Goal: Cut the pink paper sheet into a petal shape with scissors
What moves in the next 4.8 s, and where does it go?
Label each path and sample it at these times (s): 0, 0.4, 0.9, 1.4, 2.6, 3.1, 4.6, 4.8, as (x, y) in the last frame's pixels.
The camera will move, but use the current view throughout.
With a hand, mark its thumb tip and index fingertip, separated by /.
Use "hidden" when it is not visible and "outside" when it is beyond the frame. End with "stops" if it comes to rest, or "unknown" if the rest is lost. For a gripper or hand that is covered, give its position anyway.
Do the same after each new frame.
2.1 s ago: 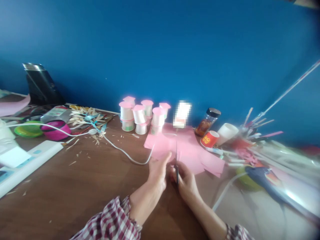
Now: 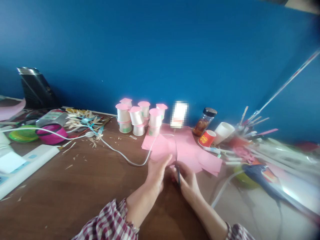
left hand: (173, 154)/(172, 158) (173, 154)/(170, 156) (172, 153)/(170, 154) (170, 152)/(167, 150) (170, 153)/(169, 153) stops

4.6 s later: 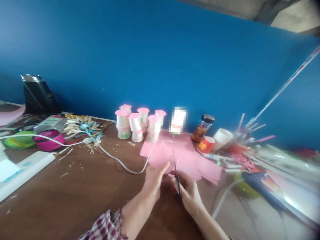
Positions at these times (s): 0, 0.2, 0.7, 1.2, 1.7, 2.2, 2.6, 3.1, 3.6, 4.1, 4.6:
rounded pink paper piece: (162, 157) (161, 156) (161, 156) (161, 157) (161, 157) (155, 156) (157, 155) (162, 158) (162, 157) (160, 156) (158, 155)
left hand: (170, 161)/(168, 160) (170, 160)/(168, 159) (170, 160)/(168, 159) (170, 160)/(168, 159) (170, 161)/(168, 160) (161, 159)/(161, 160) (161, 161)/(162, 161) (165, 164)/(164, 161) (163, 161)/(164, 161) (165, 162)/(164, 162) (163, 159)/(163, 159)

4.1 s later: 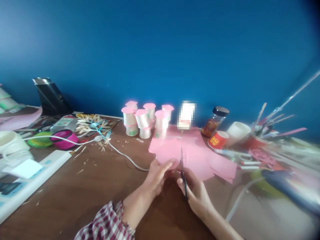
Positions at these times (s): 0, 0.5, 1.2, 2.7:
black-handled scissors: (183, 173) (183, 172) (193, 174) (187, 190)
rounded pink paper piece: (169, 154) (167, 153) (161, 149) (190, 189)
left hand: (175, 160)/(174, 160) (173, 157)/(172, 157) (165, 154)/(163, 153) (185, 179)/(181, 183)
right hand: (179, 178)/(176, 168) (180, 177)/(178, 171) (191, 176)/(194, 178) (193, 187)/(191, 179)

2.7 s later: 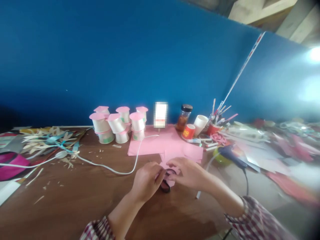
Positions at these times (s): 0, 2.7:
glass tea jar: (183, 120) (158, 188)
right hand: (170, 175)/(168, 168) (163, 218)/(140, 174)

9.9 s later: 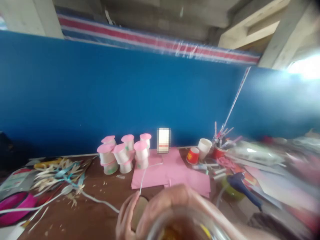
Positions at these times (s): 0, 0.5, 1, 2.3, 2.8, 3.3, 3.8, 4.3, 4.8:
glass tea jar: hidden (166, 210) (169, 225) (177, 151) (182, 148) (186, 146) (188, 145) stops
round black-rimmed jar lid: hidden (135, 204) (157, 191) (181, 133) (185, 133) (188, 133) stops

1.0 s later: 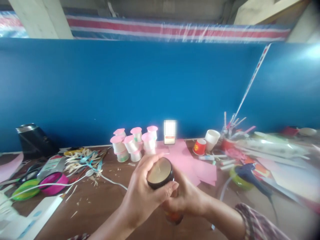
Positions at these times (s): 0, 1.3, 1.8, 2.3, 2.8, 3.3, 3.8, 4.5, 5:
black-handled scissors: hidden (172, 196) (172, 196) (172, 196) (172, 196) (173, 199) (174, 197) (182, 171) (185, 171)
glass tea jar: (171, 201) (181, 141) (187, 139) (191, 137) (194, 136) stops
round black-rimmed jar lid: (160, 173) (185, 123) (190, 124) (193, 124) (196, 124) stops
left hand: (173, 182)/(165, 155) (157, 190)/(156, 180) (163, 195)/(162, 183) (163, 194)/(162, 181) (157, 187)/(158, 179) (151, 187)/(152, 182) (148, 186)/(149, 180) (174, 195)/(172, 187) (169, 188)/(171, 190)
right hand: (162, 203)/(158, 170) (178, 137)/(182, 124) unknown

